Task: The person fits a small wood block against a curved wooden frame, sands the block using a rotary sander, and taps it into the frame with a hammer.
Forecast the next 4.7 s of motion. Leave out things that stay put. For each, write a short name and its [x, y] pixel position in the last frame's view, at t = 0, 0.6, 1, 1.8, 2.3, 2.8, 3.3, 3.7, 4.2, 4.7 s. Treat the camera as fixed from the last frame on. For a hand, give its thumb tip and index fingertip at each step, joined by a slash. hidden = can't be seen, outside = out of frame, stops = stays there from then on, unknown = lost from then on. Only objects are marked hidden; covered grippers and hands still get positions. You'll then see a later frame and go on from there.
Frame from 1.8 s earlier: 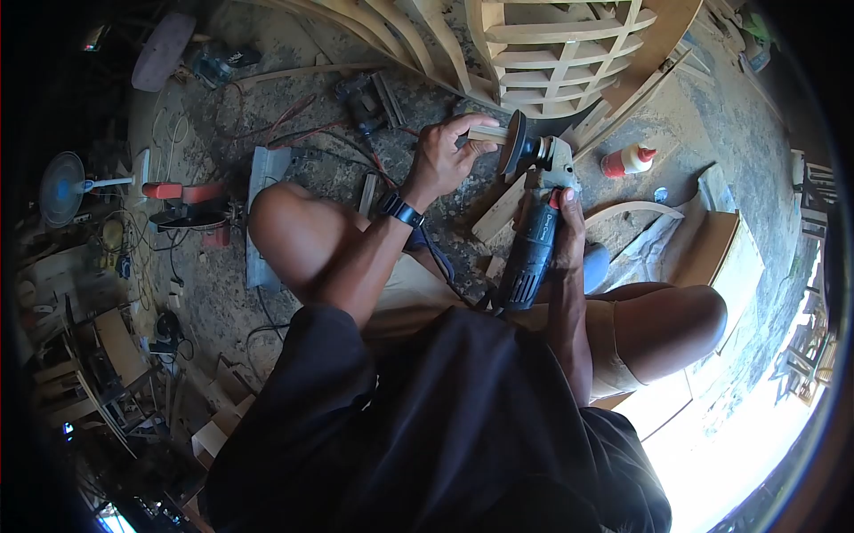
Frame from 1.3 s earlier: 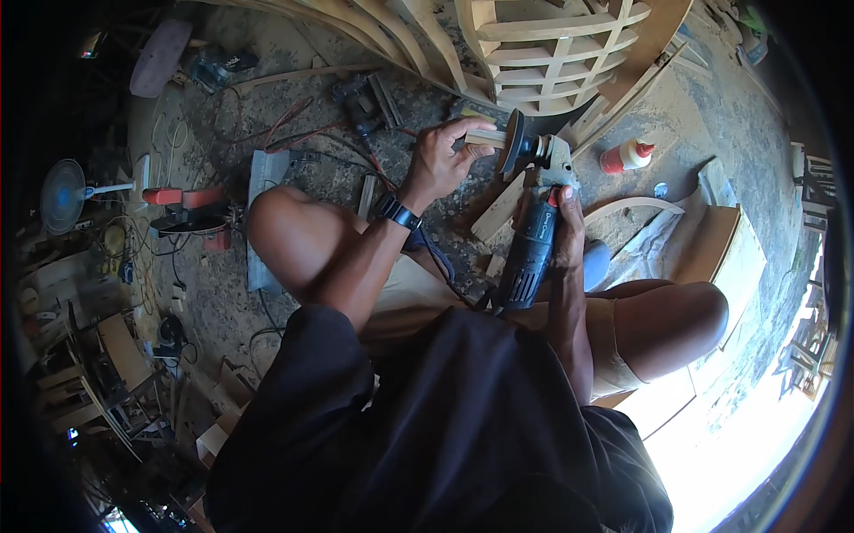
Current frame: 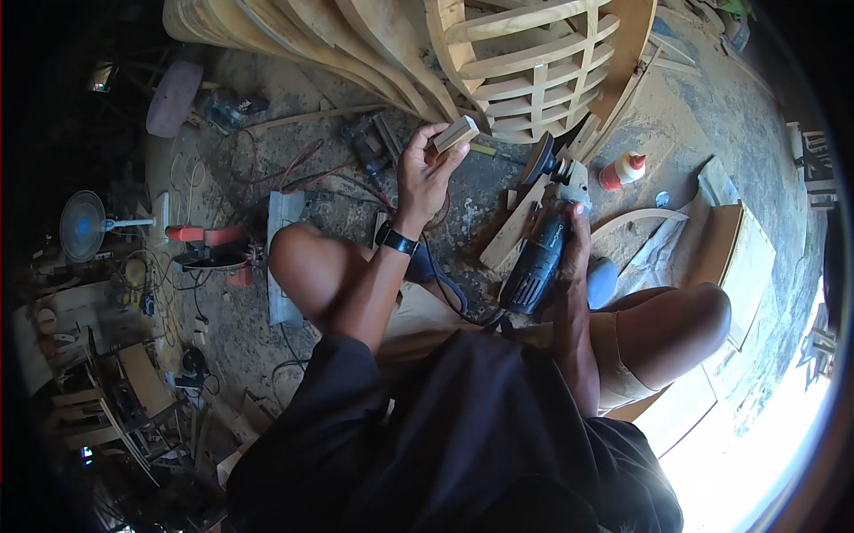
small wood block: [455, 135] [530, 48] [539, 43] [542, 43] [540, 44] [536, 48] stops
teal rotary sander (angle grinder): [548, 231] [562, 227] [562, 228] [564, 224] [565, 222] [571, 210] [571, 199] stops
left hand: [463, 145]/[453, 128] [545, 59]/[525, 41] [553, 57]/[530, 43] [560, 57]/[536, 45] [551, 56]/[530, 44] [545, 54]/[531, 42] [546, 58]/[526, 35] stops
right hand: [576, 203]/[558, 194] [591, 202]/[582, 198] [592, 200]/[585, 197] [590, 200]/[585, 197] [590, 201]/[585, 190] stops

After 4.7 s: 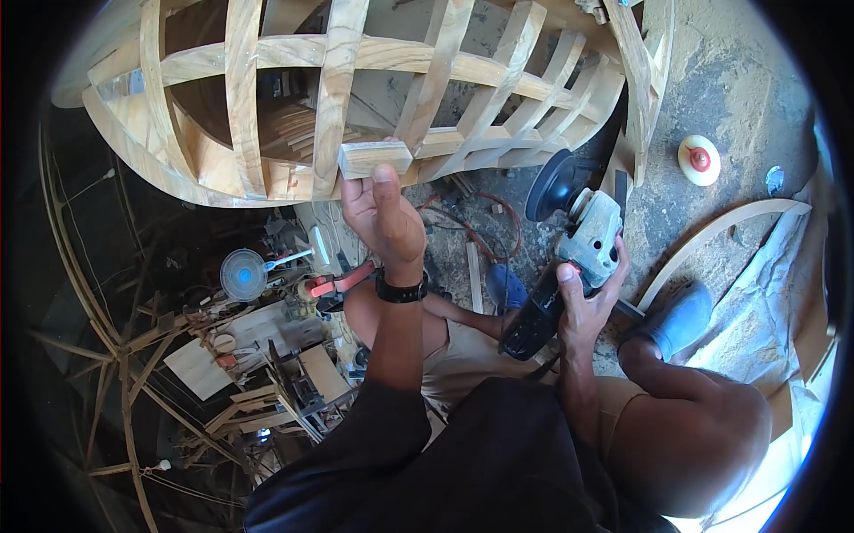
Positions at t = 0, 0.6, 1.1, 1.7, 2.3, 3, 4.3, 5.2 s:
small wood block: [375, 159] [398, 244] [413, 284] [420, 279] [427, 274] [435, 279] hidden [441, 273]
teal rotary sander (angle grinder): [570, 265] [535, 317] [502, 342] [502, 338] [503, 339] [509, 338] [512, 338] [516, 332]
left hand: [380, 167]/[365, 137] [402, 250]/[386, 228] [418, 289]/[406, 272] unknown
right hand: [563, 264]/[614, 233] [551, 302]/[559, 261] [504, 324]/[503, 302] [501, 321]/[503, 294] [501, 323]/[504, 297] [510, 319]/[509, 296] [513, 318]/[516, 291] unknown

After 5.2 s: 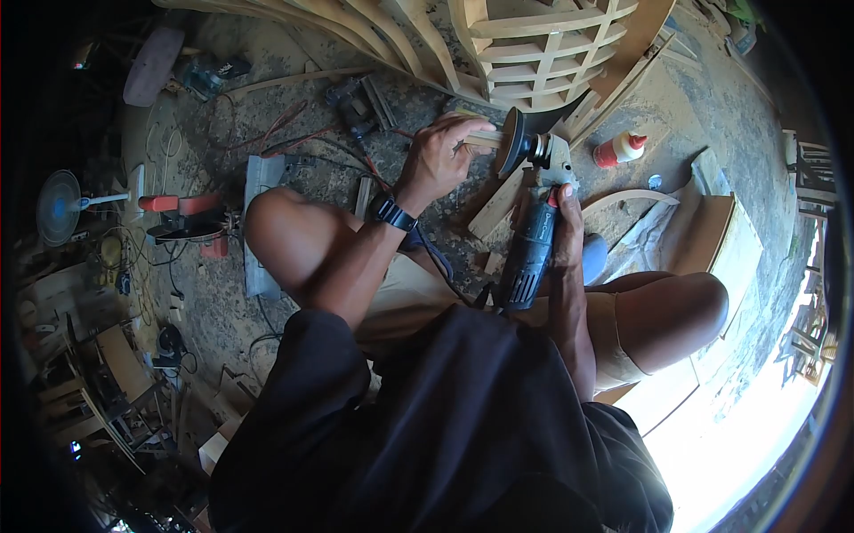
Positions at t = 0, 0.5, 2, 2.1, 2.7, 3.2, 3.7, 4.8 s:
small wood block: [480, 137] [498, 109] [557, 11] [555, 10] [552, 15] [551, 13] [500, 44] [267, 29]
teal rotary sander (angle grinder): [547, 211] [553, 207] [578, 202] [577, 199] [581, 160] [566, 173] [497, 200] [449, 182]
left hand: [480, 145]/[488, 125] [505, 118]/[494, 94] [572, 25]/[549, 12] [569, 25]/[546, 14] [569, 25]/[539, 10] [566, 26]/[541, 11] [506, 59]/[487, 33] [250, 47]/[263, 21]

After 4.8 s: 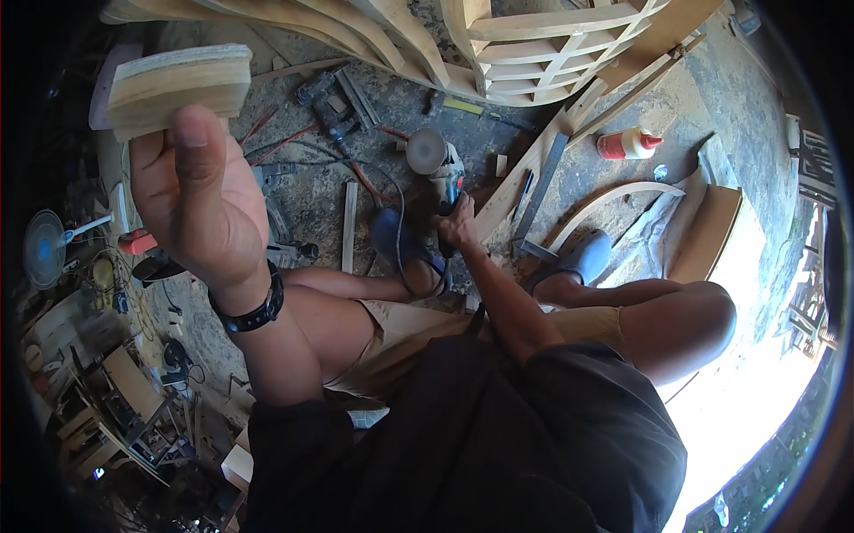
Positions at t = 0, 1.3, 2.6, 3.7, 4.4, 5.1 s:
small wood block: [180, 89] [380, 32] [581, 5] [595, 6] [584, 15] [585, 12]
claw hammer with yellow and black handle: [471, 108] [477, 109] [613, 146] [638, 92] [521, 105] [535, 106]
left hand: [160, 130]/[174, 76] [390, 58]/[377, 14] [595, 25]/outside [609, 25]/[574, 20] [598, 28]/[575, 7] [600, 26]/outside
right hand: [434, 215]/[458, 191] [511, 128]/[511, 113] [584, 176]/[574, 184] [642, 105]/[614, 93] [547, 100]/[544, 90] [566, 101]/[546, 87]

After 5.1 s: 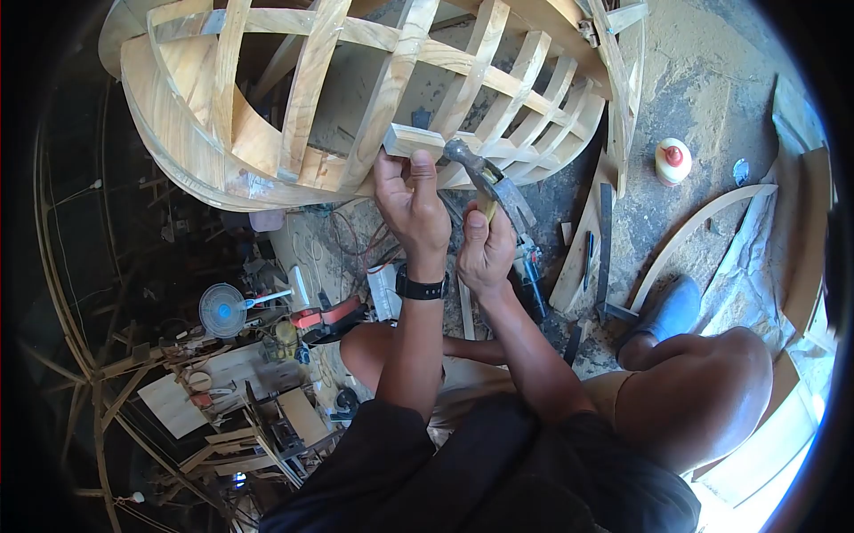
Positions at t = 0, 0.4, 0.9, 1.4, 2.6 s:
right hand: [469, 211]/[464, 201] [479, 209]/[472, 204] [466, 208]/[465, 202] [460, 202]/[460, 192] [449, 203]/[458, 191]

